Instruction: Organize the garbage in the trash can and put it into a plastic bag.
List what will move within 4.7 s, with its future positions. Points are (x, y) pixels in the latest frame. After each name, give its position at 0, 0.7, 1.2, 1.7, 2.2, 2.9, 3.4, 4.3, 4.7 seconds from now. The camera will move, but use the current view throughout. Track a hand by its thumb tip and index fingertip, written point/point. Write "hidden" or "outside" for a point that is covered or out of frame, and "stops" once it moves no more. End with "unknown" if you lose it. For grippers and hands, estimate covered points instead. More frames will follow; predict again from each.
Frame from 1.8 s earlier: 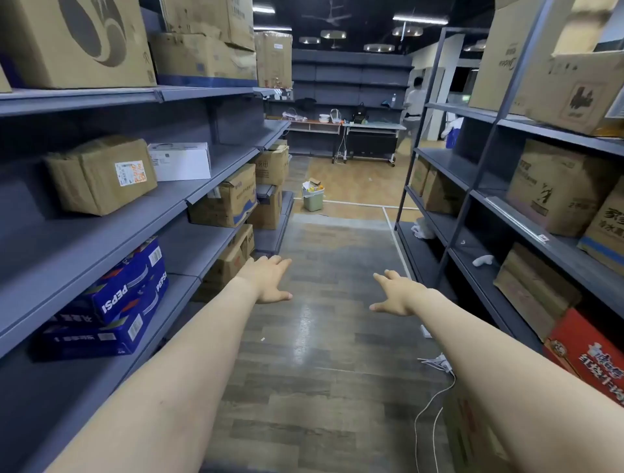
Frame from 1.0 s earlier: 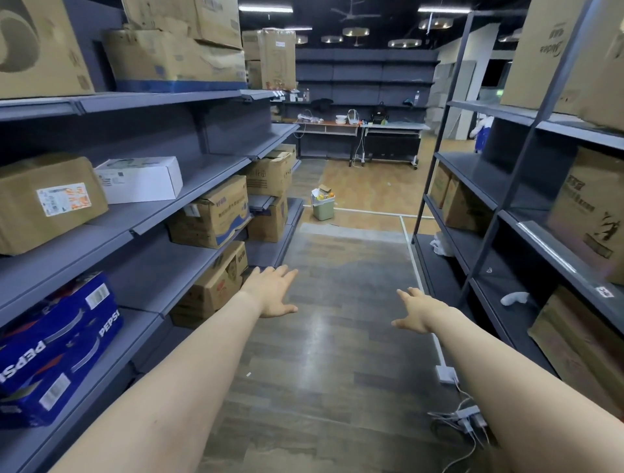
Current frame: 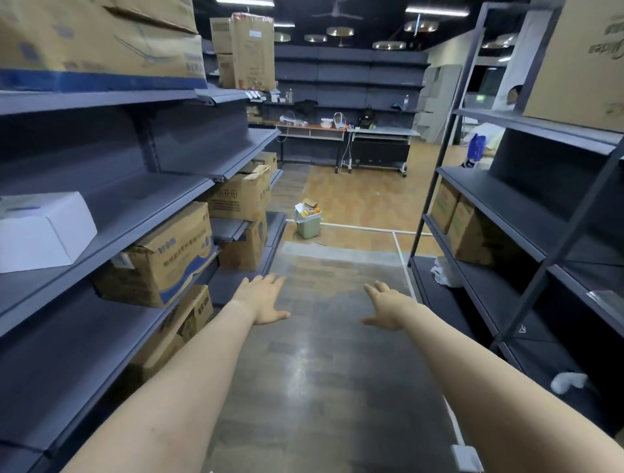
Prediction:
left hand: (290, 312)/(285, 272) (322, 236)/(315, 215) (307, 200)/(301, 186) (315, 187)/(310, 177) (326, 177)/(321, 168) (322, 162)/(318, 155) (324, 158)/(320, 150) (308, 155)/(302, 149) (305, 158)/(299, 154)
right hand: (359, 318)/(365, 282) (368, 241)/(372, 224) (342, 205)/(347, 194) (345, 191)/(349, 182) (354, 181)/(356, 175) (345, 165)/(348, 160) (346, 161)/(347, 156) (327, 157)/(326, 154) (324, 159)/(322, 157)

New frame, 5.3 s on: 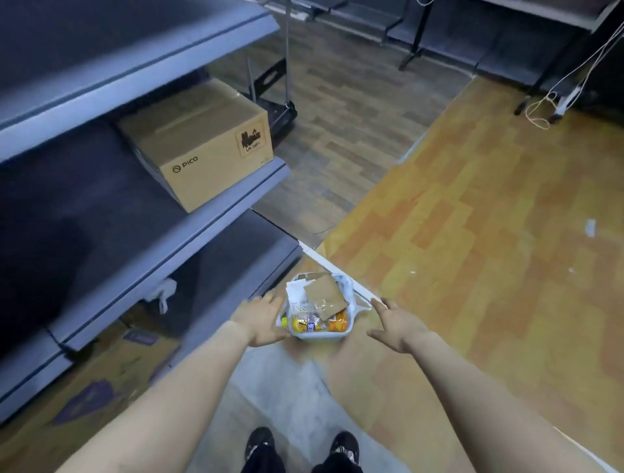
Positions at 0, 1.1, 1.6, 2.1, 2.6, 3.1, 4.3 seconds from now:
brown cardboard piece: (326, 295) (326, 295) (326, 295) (326, 295) (323, 296) (332, 293) (341, 289)
left hand: (292, 331)/(284, 290) (283, 347)/(278, 320) (287, 338)/(279, 311) (297, 344)/(279, 308) (290, 350)/(276, 308) (293, 334)/(279, 305) (300, 335)/(295, 302)
right hand: (367, 328)/(372, 294) (351, 349)/(356, 327) (353, 340)/(361, 321) (360, 316)/(371, 300) (321, 304)/(345, 286) (332, 300)/(346, 289) (347, 301)/(343, 291)

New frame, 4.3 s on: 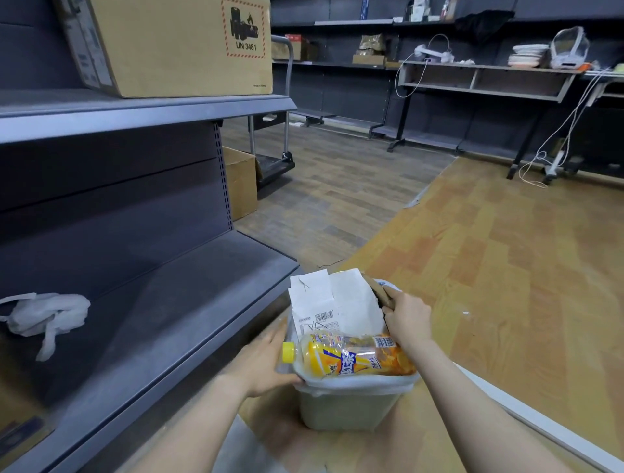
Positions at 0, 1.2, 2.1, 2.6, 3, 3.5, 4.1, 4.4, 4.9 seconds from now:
brown cardboard piece: (378, 292) (372, 301) (378, 306) (378, 311) stops
orange iced tea bottle: (351, 357) (356, 350) (358, 354) (370, 347) (373, 350) (358, 353) (350, 359) (344, 358) (337, 357)
white plastic trash bag: (351, 371) (351, 371) (351, 371) (351, 371) (371, 362) (368, 357) (368, 368) (373, 363) (358, 364)
left hand: (307, 378)/(296, 310) (342, 344)/(325, 306) (355, 338)/(305, 279) (357, 339)/(308, 275) (361, 344)/(336, 294) (352, 344)/(340, 314) (379, 428)/(365, 388) (343, 394)/(349, 392) (303, 415)/(326, 384)
right hand: (392, 310)/(382, 296) (373, 312)/(368, 321) (379, 315)/(370, 290) (417, 347)/(403, 364) (418, 340)/(424, 333) (424, 306)/(421, 295) (444, 352)/(441, 357) (435, 312)/(430, 328) (414, 296)/(413, 309)

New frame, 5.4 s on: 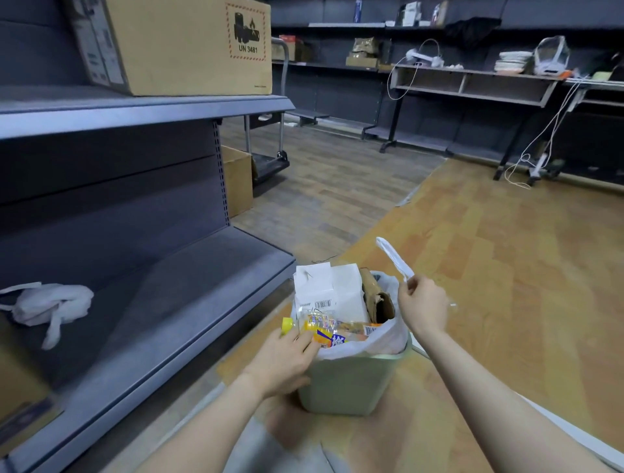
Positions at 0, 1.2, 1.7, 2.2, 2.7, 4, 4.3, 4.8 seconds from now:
orange iced tea bottle: (331, 332) (314, 331) stops
white plastic trash bag: (351, 334) (334, 327) (342, 325) (336, 338) (321, 330) (327, 331) stops
left hand: (299, 389)/(305, 354) (257, 299)/(263, 308) (280, 247)/(285, 268) (295, 261)/(276, 260) (314, 414)/(333, 364) (317, 371)/(338, 368) (315, 370)/(339, 367) (313, 368)/(340, 368)
right hand: (406, 284)/(404, 294) (415, 291)/(416, 303) (411, 278)/(417, 293) (378, 283)/(388, 265) (386, 274)/(387, 281) (397, 308)/(396, 310) (395, 293)/(401, 295) (366, 268)/(376, 277)

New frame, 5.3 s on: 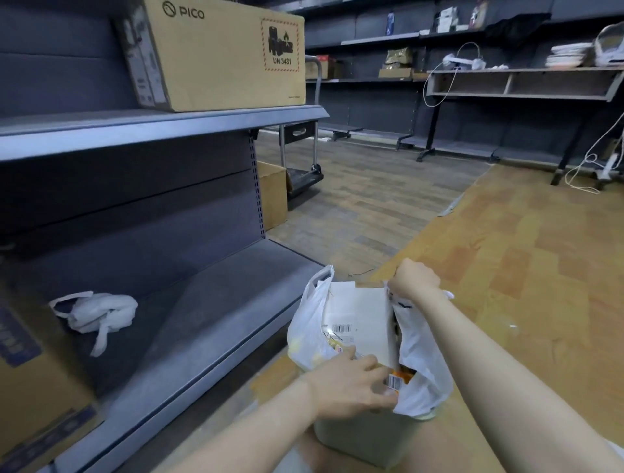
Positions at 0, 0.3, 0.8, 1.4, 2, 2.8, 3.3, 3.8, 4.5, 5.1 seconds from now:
white plastic trash bag: (369, 351) (361, 345) (373, 348) (371, 345) (383, 334) (387, 319) (373, 354) (369, 363) (359, 361) (359, 349)
light green trash can: (369, 431) (369, 431) (369, 431) (369, 431) (369, 431) (369, 431) (369, 431) (369, 431) (369, 431) (367, 457)
left hand: (364, 393)/(380, 401) (361, 392)/(381, 398) (348, 293)/(327, 267) (301, 238)/(310, 260) (299, 221)/(307, 235) (322, 204)/(329, 196) (322, 245)/(327, 243) (348, 277)/(354, 252) (337, 430)/(334, 411) (303, 432)/(336, 417)
right hand: (393, 280)/(399, 282) (367, 245)/(368, 255) (344, 268)/(348, 272) (430, 301)/(427, 304) (464, 226)/(455, 226) (473, 190)/(478, 145) (409, 241)/(408, 201) (349, 288)/(358, 222) (363, 383)/(388, 385) (386, 328)/(386, 334)

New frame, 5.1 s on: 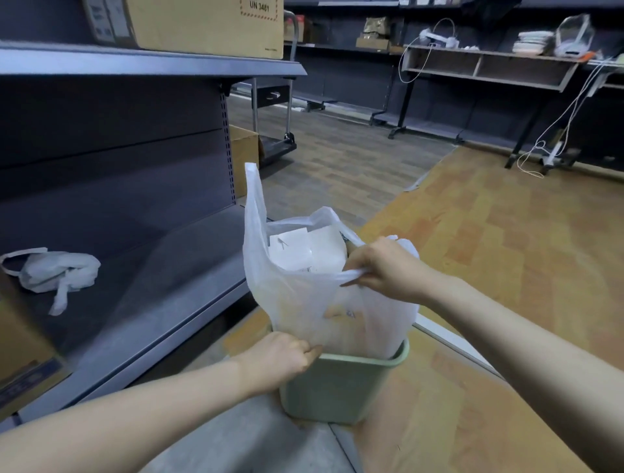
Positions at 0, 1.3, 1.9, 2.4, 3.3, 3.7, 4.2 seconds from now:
white plastic trash bag: (330, 293) (353, 285) (348, 291) (344, 294) (345, 306) (345, 306) (346, 293)
light green trash can: (333, 382) (342, 371) stops
left hand: (276, 370)/(306, 357) (288, 174)/(300, 191) (258, 164)/(267, 180) (319, 170)/(323, 194) (368, 195)/(352, 211) (363, 185)/(363, 202) (345, 190)/(294, 162)
right hand: (354, 274)/(354, 279) (371, 196)/(389, 215) (384, 257)/(374, 238) (358, 205)/(351, 224) (344, 228)/(353, 222) (333, 223)/(327, 210) (345, 184)/(335, 208)

